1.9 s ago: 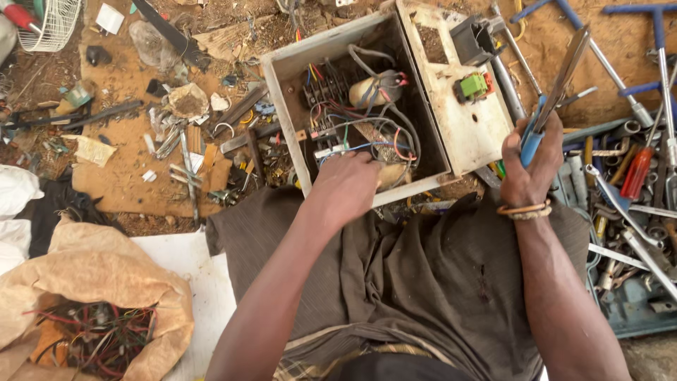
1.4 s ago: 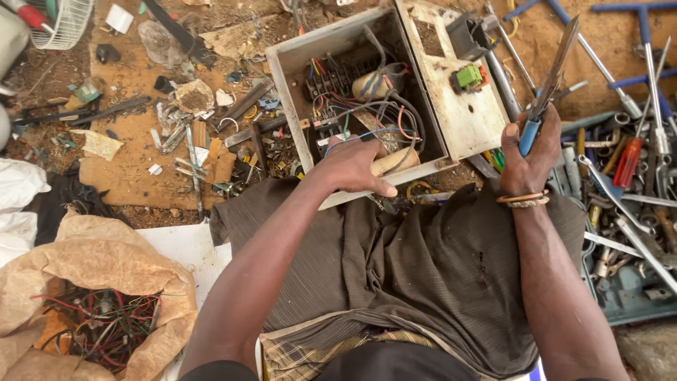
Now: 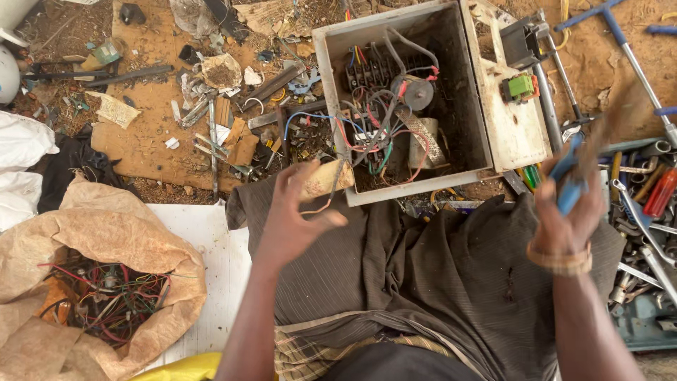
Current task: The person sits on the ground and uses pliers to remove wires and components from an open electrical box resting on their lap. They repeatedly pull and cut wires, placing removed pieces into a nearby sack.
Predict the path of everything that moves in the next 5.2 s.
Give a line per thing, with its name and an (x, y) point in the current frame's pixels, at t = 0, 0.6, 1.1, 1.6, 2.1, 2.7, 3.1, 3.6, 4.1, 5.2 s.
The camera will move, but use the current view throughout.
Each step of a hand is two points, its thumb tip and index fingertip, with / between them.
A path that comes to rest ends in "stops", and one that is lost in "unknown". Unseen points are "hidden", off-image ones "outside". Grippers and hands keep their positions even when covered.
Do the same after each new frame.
blue-handled metal snips: (587, 153) (428, 237) (411, 229) (421, 222) (425, 226) (462, 216) (463, 225) (476, 223) (518, 217) (501, 213)
beige cylindrical capacitor: (326, 179) (336, 192) (348, 188) (369, 198) (376, 202) (283, 241) outside outside hidden hidden
beige cylindrical capacitor with grey top: (413, 91) (413, 91) (413, 91) (413, 91) (413, 91) (413, 91) (423, 94) (436, 98) (450, 102) (299, 139)
left hand: (342, 217)/(315, 163) (306, 193)/(274, 158) (353, 210)/(330, 170) (370, 219)/(358, 178) (378, 228)/(370, 182) (299, 260)/(268, 230) outside outside (459, 111)/(459, 101) (295, 185)/(276, 154)
right hand: (542, 175)/(555, 160) (417, 272)/(417, 248) (412, 263)/(438, 226) (418, 259)/(432, 217) (414, 258)/(423, 248) (442, 250)/(435, 228) (450, 244)/(442, 231) (458, 248)/(454, 227) (474, 244)/(480, 214) (469, 239)/(467, 213)

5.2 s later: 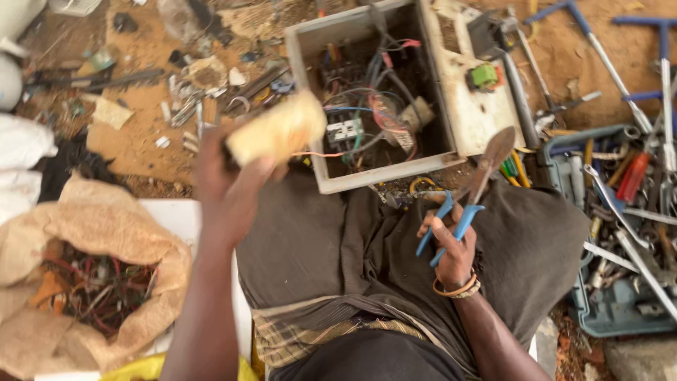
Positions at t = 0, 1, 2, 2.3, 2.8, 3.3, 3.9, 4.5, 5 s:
blue-handled metal snips: (468, 196) (519, 208) (466, 196) (467, 199) (470, 200) (402, 198) (402, 167) (421, 178) (485, 162)
cream cylindrical capacitor: (417, 114) (417, 114) (422, 102) (420, 105) (411, 85) (315, 170) (350, 143) (365, 143) (284, 254)
left hand: (259, 167)/(241, 138) (324, 226)/(329, 201) (414, 119)/(419, 86) (414, 125)/(415, 92) (423, 81)/(396, 60) (338, 184)/(313, 150) (356, 162)/(340, 119) (375, 170)/(366, 117) (175, 335)/(144, 320)
right hand: (437, 222)/(437, 198) (463, 223)/(478, 199) (446, 223)/(457, 185) (447, 223)/(455, 187) (447, 227)/(462, 188) (408, 236)/(408, 186) (400, 213)/(409, 174) (411, 215)/(415, 203) (468, 187)/(453, 170)

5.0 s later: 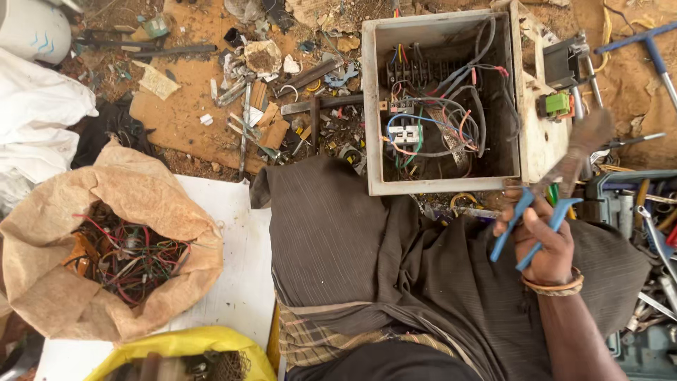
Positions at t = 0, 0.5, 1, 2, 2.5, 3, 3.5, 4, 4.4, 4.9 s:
blue-handled metal snips: (552, 190) (560, 194) (561, 205) (578, 204) (567, 196) (575, 185) (600, 174) (590, 174) (586, 145) (476, 58)
cream cylindrical capacitor: (334, 255) (256, 327) outside outside hidden hidden hidden hidden hidden hidden
bundle of coloured electrical wires: (444, 114) (444, 114) (444, 114) (444, 114) (468, 107) (437, 65) (465, 139) (451, 139) (449, 132) (436, 125)
left hand: (199, 316)/(171, 297) (196, 358)/(173, 342) outside/(165, 366) outside (434, 150)/(458, 78) (403, 48)/(392, 37) (515, 101)/(474, 48) (444, 166)/(441, 137) (457, 156)/(438, 145) (451, 141)/(437, 144)
right hand: (530, 213)/(513, 193) (532, 219)/(518, 199) (534, 226)/(527, 206) (546, 221)/(536, 194) (529, 215)/(534, 183) (543, 218)/(550, 175) (558, 205)/(588, 166) (545, 208)/(559, 178) (554, 184)/(599, 133) (513, 56)/(484, 20)

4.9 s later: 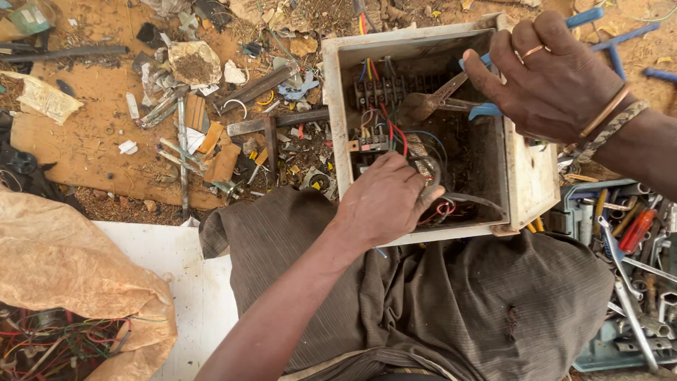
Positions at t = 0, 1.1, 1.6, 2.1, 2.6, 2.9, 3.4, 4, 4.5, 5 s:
blue-handled metal snips: (465, 90) (466, 98) (475, 107) (492, 91) (482, 88) (481, 87) (478, 83) (503, 88) (483, 87) (490, 80)
left hand: (442, 192)/(422, 186) (425, 200)/(432, 189) (434, 202)/(434, 192) (433, 203)/(432, 196) (433, 203)/(435, 192) (432, 202)/(435, 191) (433, 198)/(434, 189) (434, 202)/(437, 191) (434, 203)/(432, 197) (434, 202)/(431, 198)
right hand: (506, 89)/(478, 48) (493, 116)/(528, 95) (505, 127)/(560, 124) (563, 90)/(575, 66) (551, 78)/(576, 67) (549, 58)/(573, 52) (528, 70)/(535, 51) (559, 93)/(567, 73) (547, 72)/(540, 69) (535, 79)/(536, 72)

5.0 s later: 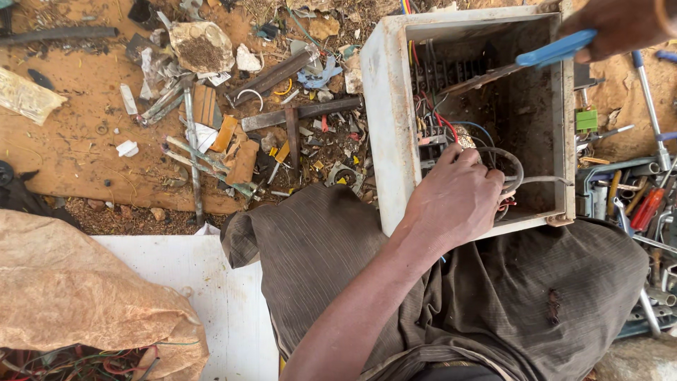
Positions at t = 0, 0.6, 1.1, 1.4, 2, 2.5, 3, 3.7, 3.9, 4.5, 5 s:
blue-handled metal snips: (518, 65) (509, 69) (524, 81) (535, 89) (515, 86) (508, 91) (515, 93) (486, 71) (485, 68) (497, 82) (515, 92)
right hand: (569, 63)/(566, 56) (545, 74)/(559, 58) (584, 111)/(582, 93) (586, 120)/(596, 91) (576, 83)/(600, 67) (580, 95)/(586, 87) (553, 100)/(577, 74) (519, 72)/(525, 50) (520, 78)/(521, 56) (547, 99)/(605, 76) (572, 106)/(604, 77)

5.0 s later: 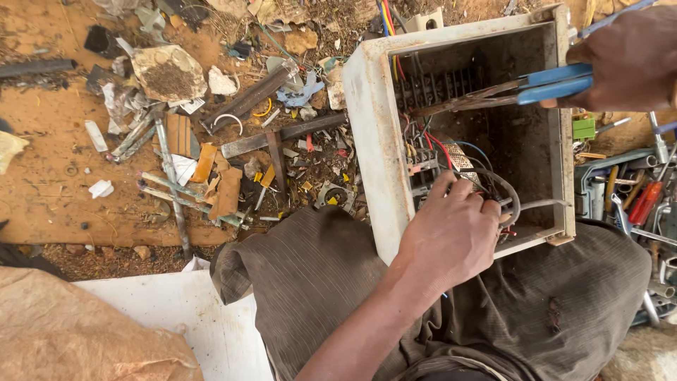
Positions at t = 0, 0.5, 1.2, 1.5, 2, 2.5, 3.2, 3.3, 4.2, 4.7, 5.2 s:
blue-handled metal snips: (508, 93) (500, 89) (481, 81) (490, 80) (492, 96) (505, 106) (491, 100) (499, 94) (490, 69) (482, 87) (468, 99)
grey metal electrical box with hinged door: (463, 138) (466, 138) (466, 140) (467, 139) (465, 134) (462, 133) (467, 139) (469, 137) (482, 134) (479, 135) (472, 134)
bundle of coloured electrical wires: (481, 182) (481, 180) (479, 183) (478, 182) (483, 185) (490, 187) (480, 190) (477, 192) (512, 165) stops
left hand: (490, 221)/(481, 216) (490, 224)/(479, 214) (491, 226)/(477, 215) (493, 227)/(479, 217) (491, 227)/(482, 217) (487, 229)/(485, 212) (500, 240)/(472, 240) (498, 239)/(480, 232) (462, 160)/(442, 123) (486, 205)/(459, 178) (469, 198)/(448, 205)
right hand: (567, 108)/(601, 74) (570, 95)/(600, 69) (557, 63)/(568, 39) (532, 95)/(563, 52) (539, 100)/(580, 100) (580, 140)/(581, 116) (574, 120)/(586, 56) (568, 120)/(592, 70) (544, 87)/(579, 61) (547, 101)/(569, 72) (556, 111)/(547, 89)

